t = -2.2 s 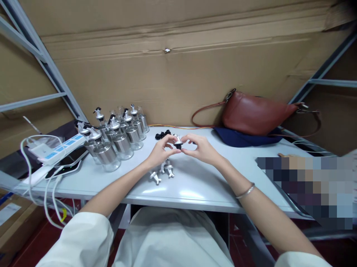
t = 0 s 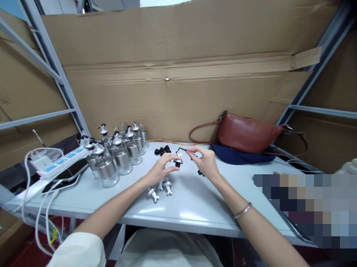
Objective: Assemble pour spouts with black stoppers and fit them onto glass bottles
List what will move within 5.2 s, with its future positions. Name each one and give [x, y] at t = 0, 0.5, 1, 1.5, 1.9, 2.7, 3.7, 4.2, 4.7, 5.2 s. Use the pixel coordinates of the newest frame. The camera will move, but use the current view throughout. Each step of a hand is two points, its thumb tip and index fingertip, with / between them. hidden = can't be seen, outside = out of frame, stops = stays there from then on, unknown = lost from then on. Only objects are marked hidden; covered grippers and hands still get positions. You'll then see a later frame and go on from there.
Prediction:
left hand: [180, 169]/[183, 161] [180, 167]/[181, 159] [179, 167]/[180, 158] [179, 166]/[179, 158] [179, 167]/[181, 158] [179, 166]/[182, 156] [178, 166]/[179, 157] stops
right hand: [187, 151]/[186, 153] [184, 154]/[182, 155] [184, 155]/[182, 156] [183, 156]/[182, 158] [186, 153]/[185, 156] [185, 153]/[184, 155] [176, 162]/[179, 153] [178, 161]/[178, 157] [178, 161]/[176, 149] [178, 162]/[174, 160]

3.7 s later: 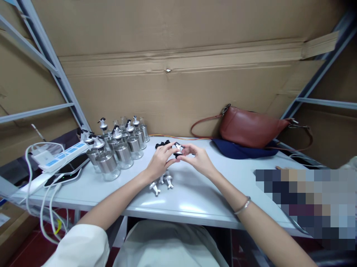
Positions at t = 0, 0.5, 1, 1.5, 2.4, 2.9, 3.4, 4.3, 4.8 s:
silver pour spout with black stopper: [177, 151] [178, 153] [178, 150] [179, 152] [187, 156] [195, 146] [200, 136] [195, 139] [192, 142]
black spout lever: [178, 145] [178, 146] [178, 144] [178, 147] [184, 159] [189, 142] [200, 131] [198, 131] [194, 133]
glass bottle with steel sleeve: hidden hidden hidden hidden hidden [105, 116] [175, 145] [188, 169] [184, 170]
right hand: [177, 156]/[180, 147] [179, 155]/[179, 151] [179, 155]/[177, 143] [179, 156]/[175, 154] [185, 148]/[192, 164] [188, 145]/[191, 152] [195, 141]/[190, 138] [189, 154]/[190, 136] [186, 155]/[183, 143]

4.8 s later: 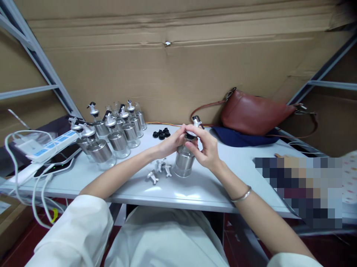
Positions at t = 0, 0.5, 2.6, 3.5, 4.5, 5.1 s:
silver pour spout with black stopper: [194, 129] [192, 133] hidden [91, 124] stops
black spout lever: [196, 119] [192, 123] hidden [86, 117] stops
glass bottle with steel sleeve: [184, 159] [184, 160] hidden [103, 147] stops
left hand: [188, 122]/[204, 142] [189, 129]/[202, 132] unknown
right hand: [187, 143]/[183, 130] [188, 143]/[182, 134] [192, 141]/[193, 125] [192, 140]/[191, 127] [175, 155]/[175, 156] [179, 149]/[178, 151]

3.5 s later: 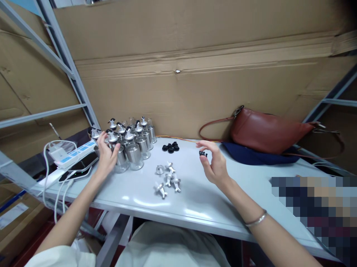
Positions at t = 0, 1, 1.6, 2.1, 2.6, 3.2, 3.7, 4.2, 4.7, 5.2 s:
silver pour spout: [170, 167] [170, 167] [169, 166] [177, 156] [182, 162] [184, 163] [185, 163] [184, 164] [185, 165] [186, 166]
small black spout plug: hidden hidden hidden hidden hidden hidden hidden [215, 171] [214, 170] [198, 155]
left hand: [121, 145]/[109, 133] [171, 159]/[177, 161] [167, 168]/[175, 166] [177, 161]/[179, 154] [185, 165]/[185, 164] [186, 175]/[193, 162] [186, 174]/[191, 165] [185, 175]/[190, 167] [187, 178]/[192, 169] [188, 178]/[193, 170]
right hand: [201, 156]/[199, 144] [184, 169]/[184, 171] [188, 163]/[187, 165] [188, 161]/[187, 160] [189, 159]/[184, 157] [191, 157]/[185, 156] [194, 155]/[186, 155] [217, 162]/[213, 165] [219, 171]/[214, 172] [199, 157]/[198, 155]

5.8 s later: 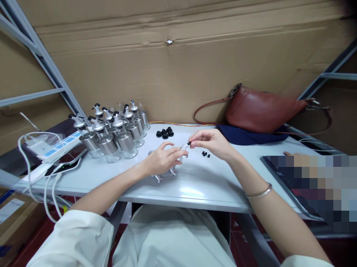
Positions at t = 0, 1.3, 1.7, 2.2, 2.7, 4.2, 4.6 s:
silver pour spout: [184, 150] [185, 154] [185, 154] [184, 152] [184, 152] [182, 152] [185, 142]
left hand: [183, 162]/[188, 156] [183, 167]/[189, 159] [183, 168]/[189, 160] [183, 166]/[189, 157] [182, 164]/[188, 156] [180, 164]/[177, 154] [167, 132]/[167, 133]
right hand: [190, 145]/[190, 142] [191, 148]/[182, 151] [191, 149]/[183, 152] [190, 144]/[181, 147] [186, 145]/[192, 152] [179, 150]/[181, 152] [184, 139]/[186, 142]

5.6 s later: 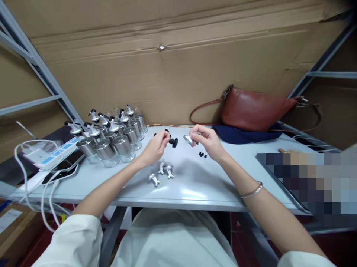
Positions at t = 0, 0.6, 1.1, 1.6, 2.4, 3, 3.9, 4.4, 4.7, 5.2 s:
silver pour spout: [189, 139] [184, 142] [179, 144] [177, 147] [178, 146] [179, 142] [176, 144] [176, 146] stops
black ribbed stopper: [173, 142] [167, 143] [170, 144] [170, 146] [170, 147] [175, 143] [174, 146] [173, 148] stops
left hand: [168, 137]/[168, 141] [164, 140]/[163, 144] [166, 143]/[164, 146] [166, 144]/[165, 146] [168, 143]/[166, 146] [172, 147]/[169, 148] [173, 148]/[169, 144] [176, 151]/[170, 145] stops
right hand: [188, 134]/[192, 139] [185, 140]/[190, 142] [180, 146]/[187, 145] [179, 148]/[185, 147] [179, 148]/[185, 146] [178, 143]/[178, 143] [176, 148]/[170, 143] [176, 151]/[169, 145] stops

